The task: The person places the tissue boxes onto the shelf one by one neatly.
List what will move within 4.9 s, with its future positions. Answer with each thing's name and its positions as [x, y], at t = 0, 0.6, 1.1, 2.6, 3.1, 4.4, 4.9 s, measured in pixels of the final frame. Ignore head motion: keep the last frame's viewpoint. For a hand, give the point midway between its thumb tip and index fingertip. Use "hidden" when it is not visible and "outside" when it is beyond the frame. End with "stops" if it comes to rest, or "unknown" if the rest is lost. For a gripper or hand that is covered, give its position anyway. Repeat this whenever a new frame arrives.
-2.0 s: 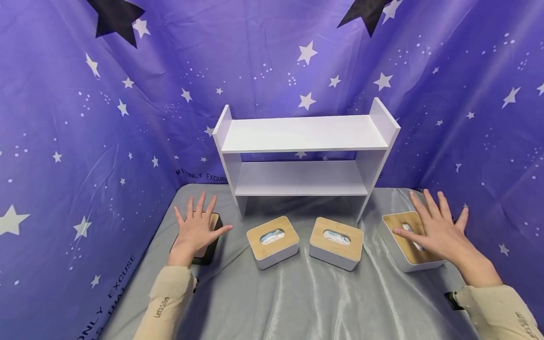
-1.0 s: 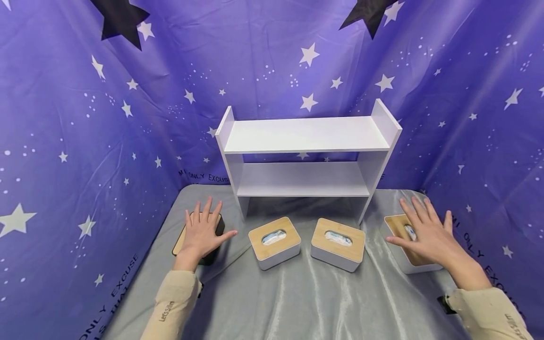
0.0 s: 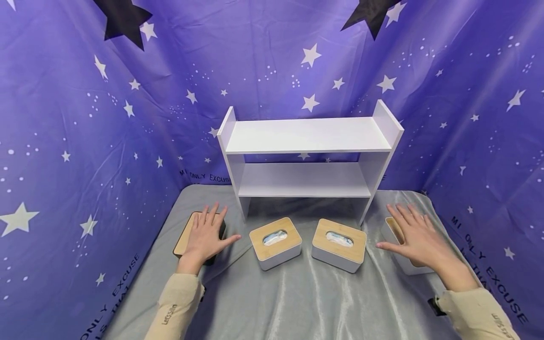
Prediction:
left hand: [235, 223] [237, 226] [241, 229] [253, 240] [256, 243] [262, 246] [263, 249]
right hand: [390, 225] [382, 232] [378, 235] [367, 238] [365, 240] [353, 244] [347, 244]

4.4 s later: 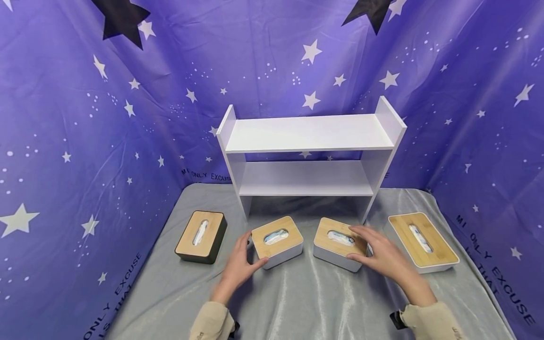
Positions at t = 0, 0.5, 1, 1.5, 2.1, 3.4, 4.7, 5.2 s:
right hand: [354, 243] [348, 243] [337, 246] [323, 245] [309, 247] [299, 250] stops

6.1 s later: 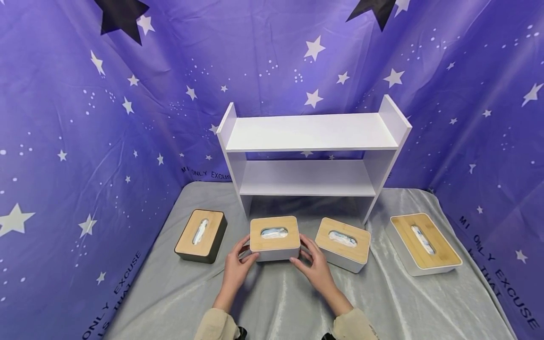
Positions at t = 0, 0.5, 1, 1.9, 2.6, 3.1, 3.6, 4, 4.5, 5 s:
small white tissue box with wooden lid: [275, 237] [275, 233] [277, 230] [281, 225] [282, 220] [282, 214] [283, 206] [283, 199] [285, 190] [284, 187]
left hand: [258, 245] [257, 242] [259, 239] [262, 234] [263, 229] [263, 222] [262, 215] [263, 207] [263, 197] [265, 192]
right hand: [299, 247] [300, 244] [303, 240] [311, 234] [313, 229] [313, 224] [314, 216] [315, 208] [314, 198] [314, 193]

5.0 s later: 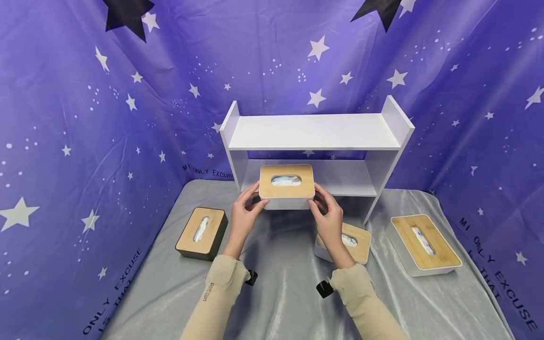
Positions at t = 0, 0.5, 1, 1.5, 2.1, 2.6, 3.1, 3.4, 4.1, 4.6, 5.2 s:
small white tissue box with wooden lid: [286, 186] [286, 184] [285, 181] [285, 179] [283, 177] [282, 174] [277, 171] stops
left hand: [267, 191] [266, 188] [266, 186] [267, 185] [265, 187] [263, 189] [264, 188] [265, 189] [276, 204] [296, 215] [315, 225]
right hand: [316, 192] [316, 191] [315, 190] [314, 190] [311, 191] [307, 192] [302, 193] [299, 194] [313, 206] [329, 214] [349, 223]

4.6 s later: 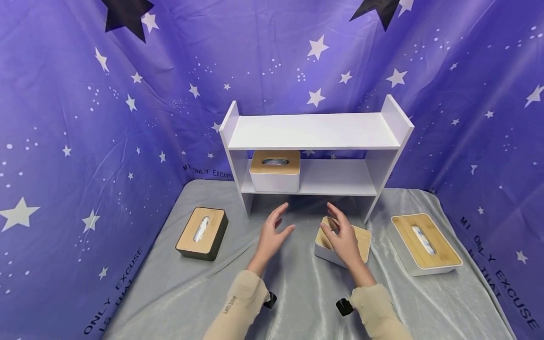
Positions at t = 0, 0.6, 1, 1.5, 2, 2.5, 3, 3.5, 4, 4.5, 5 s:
left hand: [295, 215] [315, 224] [321, 228] [325, 232] [326, 234] [328, 237] [327, 238] [327, 240] [324, 240] [322, 239] [320, 236]
right hand: [329, 214] [349, 222] [359, 228] [363, 234] [368, 241] [368, 246] [367, 250] [367, 251] [366, 251] [364, 249] [364, 245]

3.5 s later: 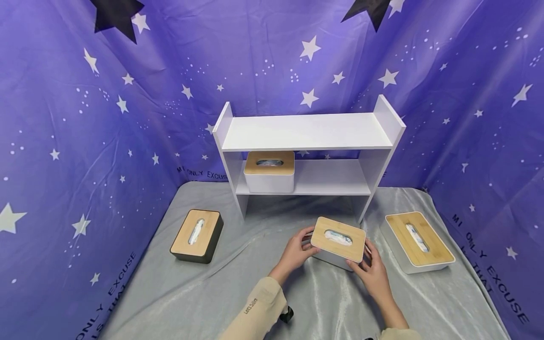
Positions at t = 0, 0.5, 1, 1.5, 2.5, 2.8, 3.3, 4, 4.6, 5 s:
small white tissue box with wooden lid: [337, 243] [337, 242] [335, 242] [334, 238] [334, 219] [333, 213] [332, 204] [331, 197] [332, 193] [332, 190]
left hand: [322, 239] [319, 240] [318, 239] [316, 236] [313, 219] [312, 215] [311, 206] [311, 199] stops
right hand: [362, 250] [361, 250] [359, 248] [359, 244] [362, 227] [362, 221] [361, 210] [360, 202] [360, 199] [361, 195]

